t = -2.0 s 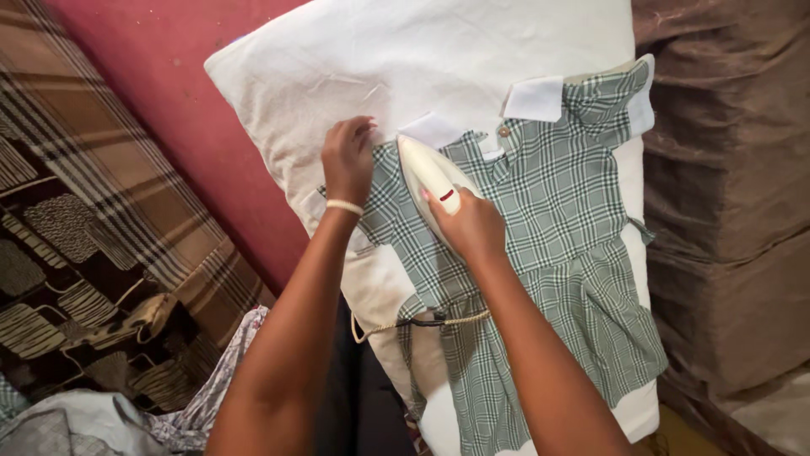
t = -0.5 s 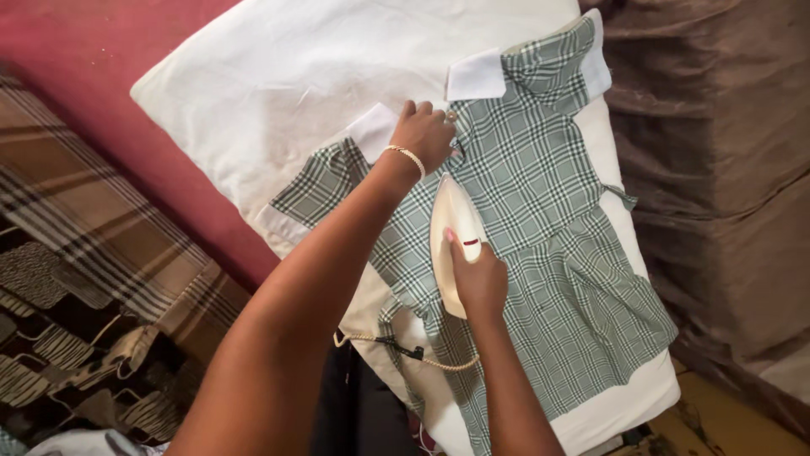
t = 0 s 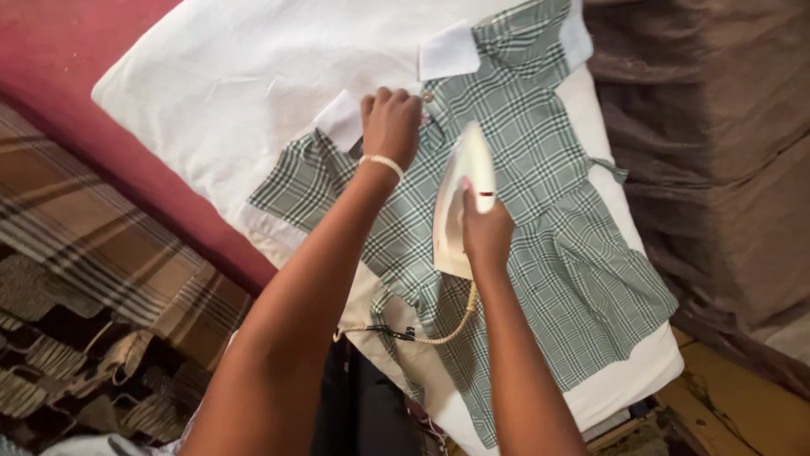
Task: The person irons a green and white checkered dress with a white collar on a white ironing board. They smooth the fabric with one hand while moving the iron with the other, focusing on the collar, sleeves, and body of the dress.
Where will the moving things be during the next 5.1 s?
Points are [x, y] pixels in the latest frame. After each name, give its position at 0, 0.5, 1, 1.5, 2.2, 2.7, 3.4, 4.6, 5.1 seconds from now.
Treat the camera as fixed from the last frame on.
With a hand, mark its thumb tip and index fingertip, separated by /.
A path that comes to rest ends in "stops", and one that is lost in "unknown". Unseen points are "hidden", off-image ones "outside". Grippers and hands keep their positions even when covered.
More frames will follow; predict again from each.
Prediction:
cream electric iron: [464, 203] [470, 205] [468, 202] [473, 200] [444, 203] [460, 215] [495, 211] [467, 181] [476, 203]
left hand: [429, 117]/[419, 114] [452, 88]/[429, 108] [439, 124]/[431, 123] [399, 111]/[395, 104] [389, 106]/[380, 103] [393, 95]/[390, 80] [463, 115]/[436, 106] [424, 104]/[413, 100] [413, 100]/[403, 101]
right hand: [465, 189]/[474, 216] [463, 188]/[481, 213] [466, 184]/[477, 211] [471, 185]/[486, 211] [430, 196]/[453, 203] [452, 206]/[468, 230] [506, 188]/[500, 214] [461, 165]/[480, 190] [471, 192]/[494, 214]

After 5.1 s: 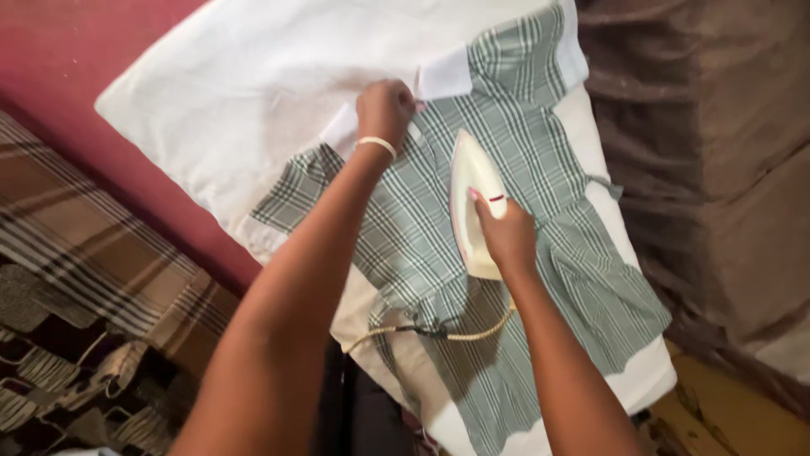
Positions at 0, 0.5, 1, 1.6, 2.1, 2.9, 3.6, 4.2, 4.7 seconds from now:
cream electric iron: [478, 205] [470, 152] [473, 162] [460, 106] [495, 170] [491, 200] [524, 181] [502, 192] [467, 228]
green and white checkered dress: [509, 234] [493, 239] [500, 243] [490, 238] stops
left hand: [417, 104]/[408, 104] [408, 89]/[411, 91] [432, 66]/[420, 73] [405, 99]/[406, 84] [429, 140]/[428, 101] [424, 135]/[428, 98] [418, 138]/[419, 101] stops
right hand: [474, 193]/[496, 216] [460, 136]/[483, 162] [467, 147]/[482, 174] [445, 95]/[471, 120] [491, 157]/[510, 183] [485, 200]/[499, 218] [536, 168]/[526, 196] [520, 168]/[505, 193] [477, 208]/[469, 228]

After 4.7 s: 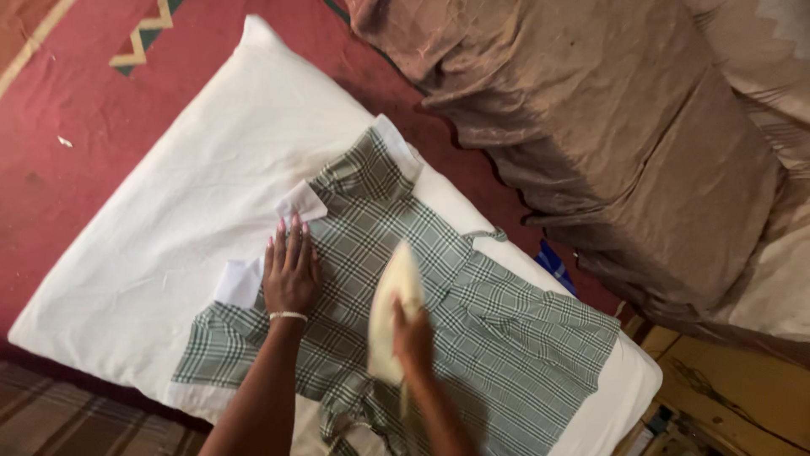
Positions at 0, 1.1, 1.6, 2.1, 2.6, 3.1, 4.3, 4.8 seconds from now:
cream electric iron: [396, 312] [401, 325] [387, 321] [365, 317] [353, 312] [346, 327] [306, 359] [297, 341]
left hand: [312, 251]/[305, 224] [310, 250]/[301, 223] [308, 254]/[299, 225] [305, 254]/[296, 225] [297, 256]/[287, 228] [240, 308]/[199, 294] [225, 306]/[206, 312] [222, 309]/[202, 309]
right hand: [394, 293]/[404, 309] [424, 298]/[411, 314] [396, 298]/[404, 309] [371, 298]/[385, 311] [350, 306]/[367, 318] [330, 328]/[357, 327] [295, 377]/[325, 355] [282, 347]/[314, 346]

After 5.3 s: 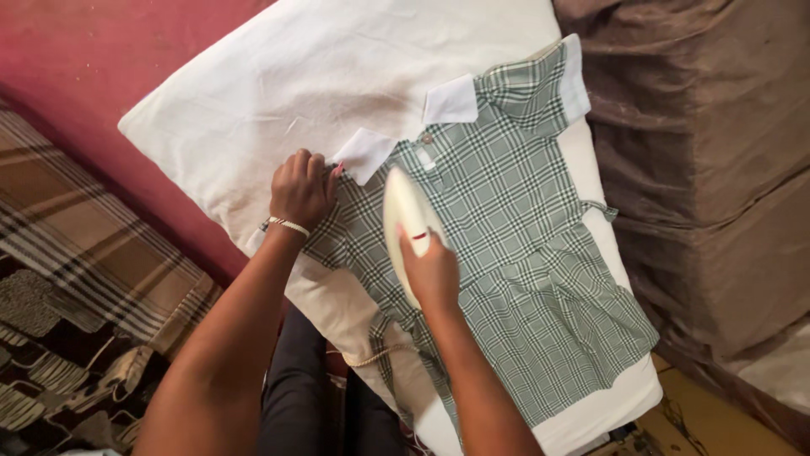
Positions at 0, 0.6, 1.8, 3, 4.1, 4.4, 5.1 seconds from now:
cream electric iron: [411, 233] [490, 213] [526, 175] [502, 105] [509, 117] [511, 95] [482, 242]
green and white checkered dress: [487, 256] [487, 256] [494, 247] [483, 243] [485, 237] [487, 242] [503, 241]
left hand: [339, 168]/[320, 165] [334, 166]/[318, 162] [462, 82]/[440, 82] [448, 96]/[430, 98] [432, 70]/[424, 81] [450, 95]/[427, 96] [528, 57]/[523, 40]
right hand: [399, 237]/[422, 239] [494, 199]/[493, 226] [521, 169]/[530, 185] [489, 103]/[515, 103] [497, 107]/[517, 112] [505, 71]/[516, 98] [493, 231]/[477, 248]

